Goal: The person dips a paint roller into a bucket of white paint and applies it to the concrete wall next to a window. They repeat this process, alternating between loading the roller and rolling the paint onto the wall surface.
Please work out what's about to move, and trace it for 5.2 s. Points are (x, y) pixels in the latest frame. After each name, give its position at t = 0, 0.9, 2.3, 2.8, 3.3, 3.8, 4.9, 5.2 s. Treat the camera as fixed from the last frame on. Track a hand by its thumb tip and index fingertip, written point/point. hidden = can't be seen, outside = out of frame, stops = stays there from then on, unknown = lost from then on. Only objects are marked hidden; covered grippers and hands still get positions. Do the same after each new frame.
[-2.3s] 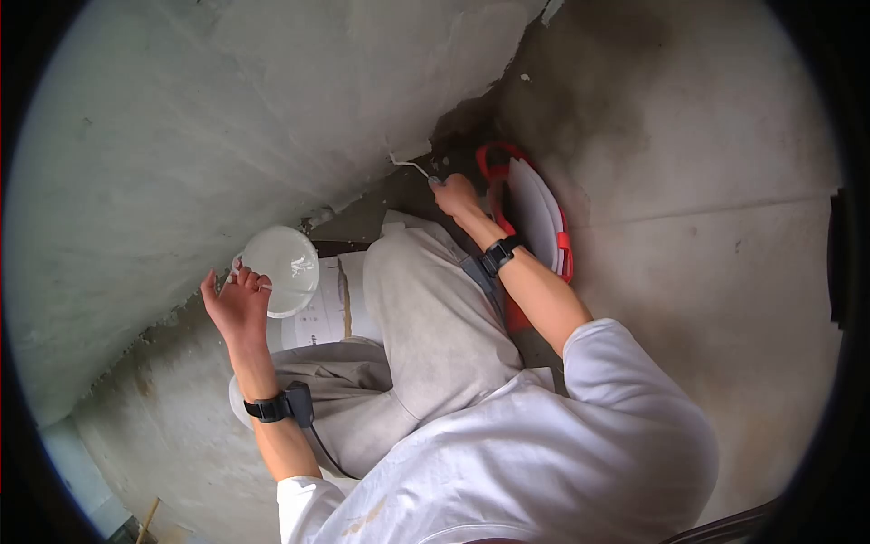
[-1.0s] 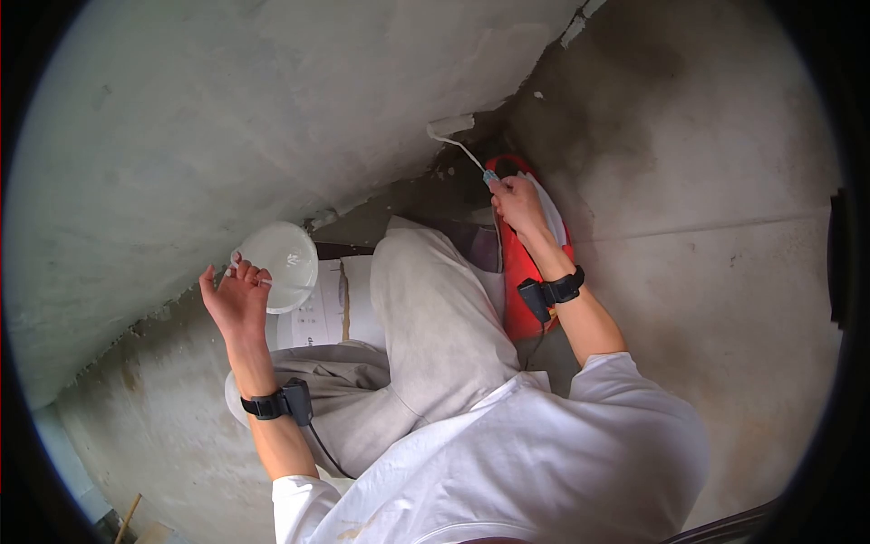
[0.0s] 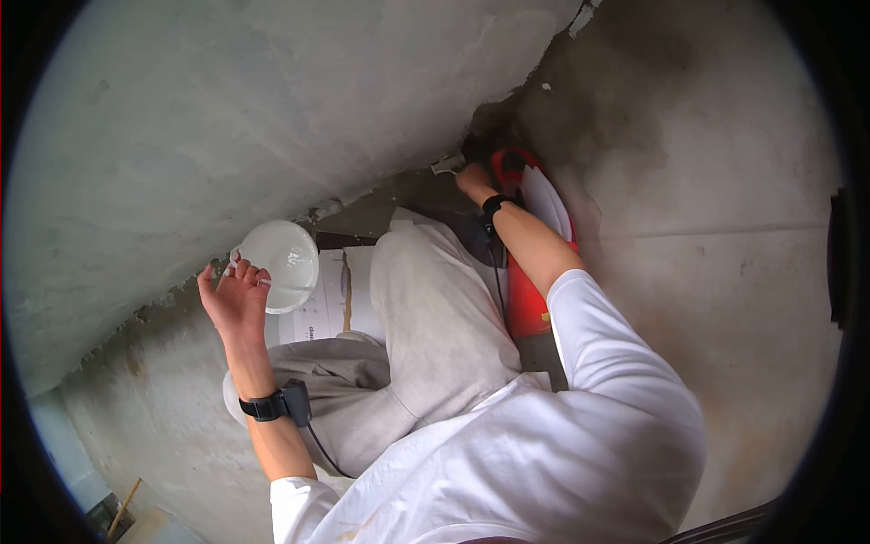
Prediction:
small paint roller with blue handle: (453, 170) (498, 132) (302, 272) (298, 289) (301, 284) (313, 300) (336, 277) (334, 274)
small white paint bucket: (277, 265) (278, 265) (276, 267) (278, 284) (281, 293) stops
left hand: (211, 263)/(236, 258) (206, 257)/(230, 252) (209, 253)/(246, 240) (222, 258)/(254, 254) (215, 268)/(246, 264) (205, 276)/(245, 269) (207, 276)/(235, 271) (207, 276)/(235, 273)
right hand: (462, 176)/(466, 177) (523, 166)/(522, 184) (356, 278)/(360, 269) (350, 290)/(347, 283) (347, 295)/(359, 295) (344, 312)/(349, 317) (401, 318)/(401, 295) (401, 318)/(402, 296)

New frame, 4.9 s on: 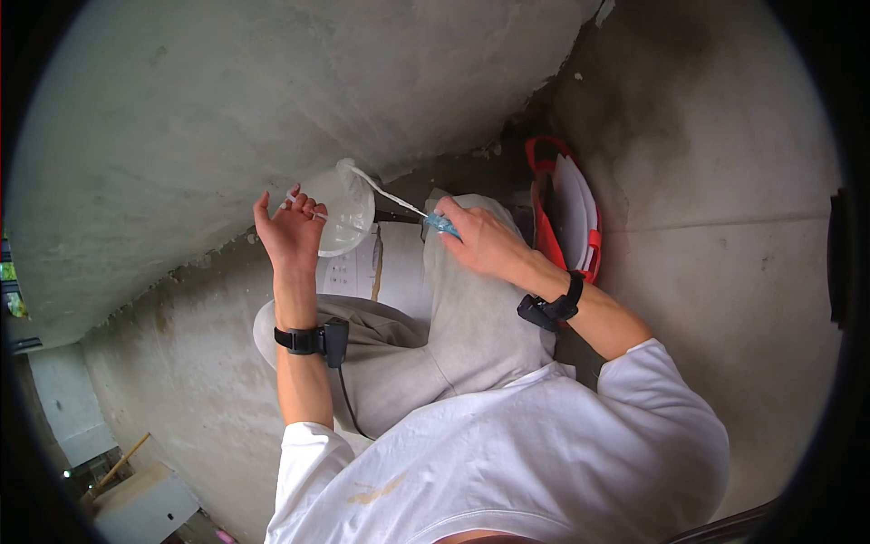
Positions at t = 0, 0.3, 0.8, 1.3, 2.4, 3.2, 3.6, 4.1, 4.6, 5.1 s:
small paint roller with blue handle: (390, 196) (389, 192) (392, 192) (397, 187) (592, 110) (603, 76) (578, 70) (590, 73) (530, 80) (558, 88)
small white paint bucket: (334, 212) (334, 212) (332, 218) (330, 215) (337, 211) (334, 201) stops
left hand: (268, 193)/(295, 190) (269, 192)/(296, 191) (266, 194)/(293, 193) (263, 194)/(291, 191) (262, 189)/(296, 182) (259, 180)/(293, 173) stops
right hand: (446, 235)/(447, 216) (446, 235)/(448, 216) (448, 229)/(451, 212) (453, 228)/(456, 212) (611, 183)/(604, 178) (596, 131)/(586, 129) (569, 113)/(559, 111) (581, 109)/(570, 109) (519, 131)/(509, 130) (551, 125)/(539, 125)

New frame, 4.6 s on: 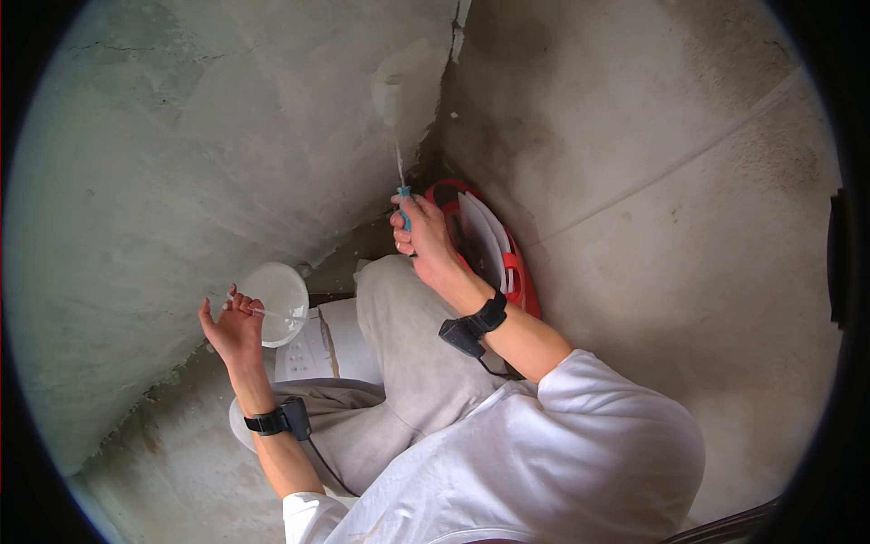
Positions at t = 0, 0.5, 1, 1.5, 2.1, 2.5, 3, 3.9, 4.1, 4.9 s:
small paint roller with blue handle: (398, 152) (432, 147) (429, 162) (438, 159) (435, 169) (433, 161) (433, 154) (441, 149) (437, 157) (403, 194)
right hand: (403, 200)/(396, 202) (437, 182)/(427, 186) (450, 192)/(443, 206) (463, 185)/(459, 196) (454, 185)/(452, 195) (453, 183)/(454, 196) (459, 179)/(457, 191) (468, 175)/(462, 185) (465, 182)/(460, 191) (413, 204)/(412, 208)

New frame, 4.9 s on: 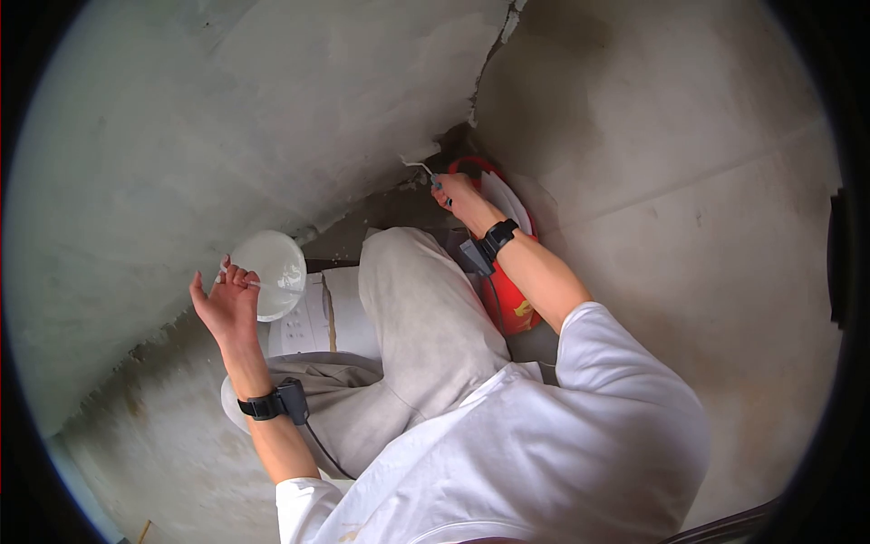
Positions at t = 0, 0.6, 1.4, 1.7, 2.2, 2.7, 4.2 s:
small paint roller with blue handle: (424, 166) (431, 173) (436, 167) (436, 166) (433, 168) (450, 142) (450, 150)
right hand: (434, 178)/(433, 182) (440, 182)/(439, 186) (438, 193)/(444, 193) (429, 191)/(427, 193) (434, 191)/(428, 192) (467, 160)/(467, 172) (463, 159)/(462, 164)

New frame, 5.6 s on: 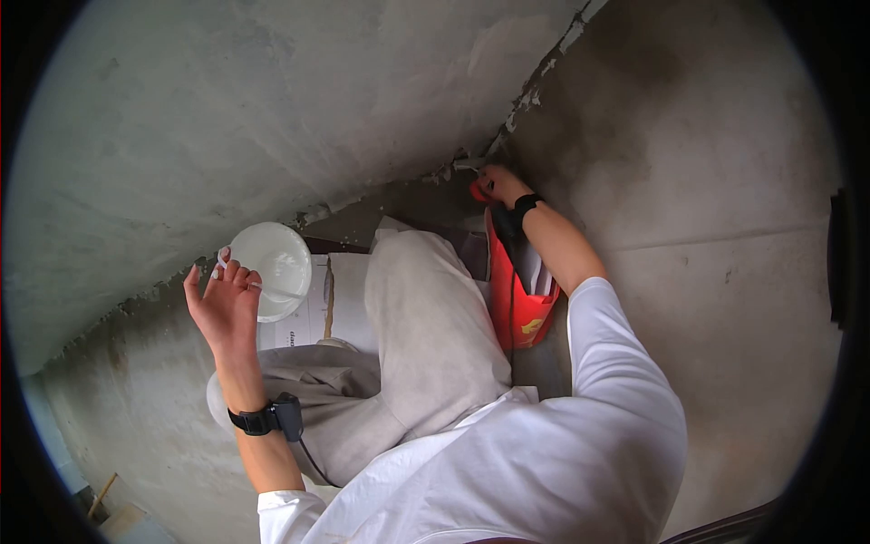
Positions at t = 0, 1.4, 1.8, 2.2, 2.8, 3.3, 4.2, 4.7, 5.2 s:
small paint roller with blue handle: (472, 166) (614, 57) (572, 86) (562, 111) (555, 117) (554, 109) (564, 92) (551, 108) outside
right hand: (481, 182)/(480, 176) (637, 144)/(609, 146) (588, 161)/(573, 175) (570, 172)/(559, 190) (561, 169)/(551, 187) (559, 164)/(548, 181) (567, 150)/(553, 167) (555, 168)/(542, 188) (664, 63)/(643, 89)

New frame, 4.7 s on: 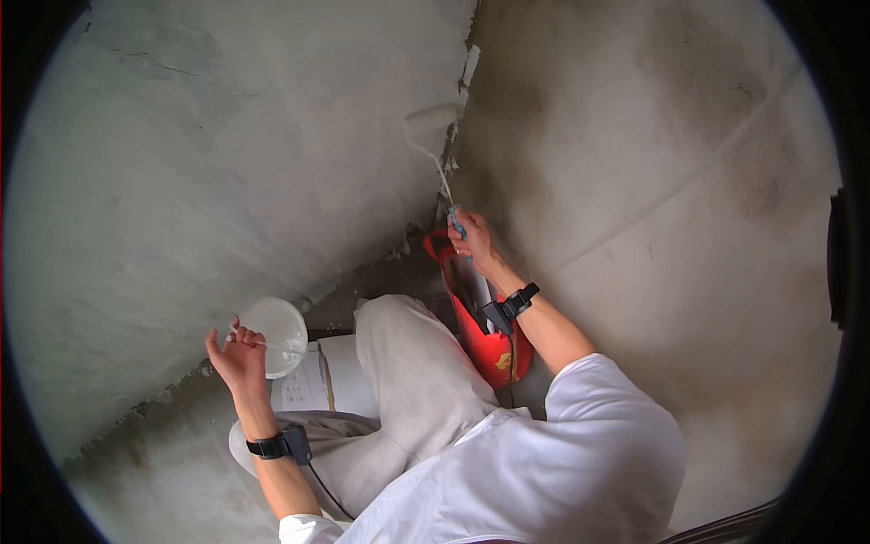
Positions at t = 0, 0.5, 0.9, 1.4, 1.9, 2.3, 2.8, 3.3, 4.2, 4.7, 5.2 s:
small paint roller with blue handle: (440, 167) (442, 50) (418, 165) outside (454, 106) (458, 84) (475, 51) (477, 62) outside outside (584, 6)
small white paint bucket: (270, 337) (270, 338) (266, 340) (254, 308) (343, 129) (379, 157) (324, 184) (263, 158) (317, 159) (345, 157) (356, 190)
left hand: (213, 327)/(233, 321) (213, 329)/(234, 320) (213, 328)/(232, 322) (200, 307)/(226, 304) (274, 96)/(306, 119) (300, 113)/(327, 135) (231, 145)/(269, 158) (187, 127)/(220, 135) (253, 124)/(280, 136) (276, 110)/(305, 125) (268, 137)/(302, 153)
right hand: (457, 208)/(453, 226) (465, 106)/(458, 130) (437, 215)/(434, 233) (475, 41)/(461, 63) (470, 126)/(471, 137) (470, 105)/(472, 116) (485, 72)/(486, 83) (487, 84)/(488, 92) outside (582, 5)/(582, 21) (591, 35)/(591, 55)

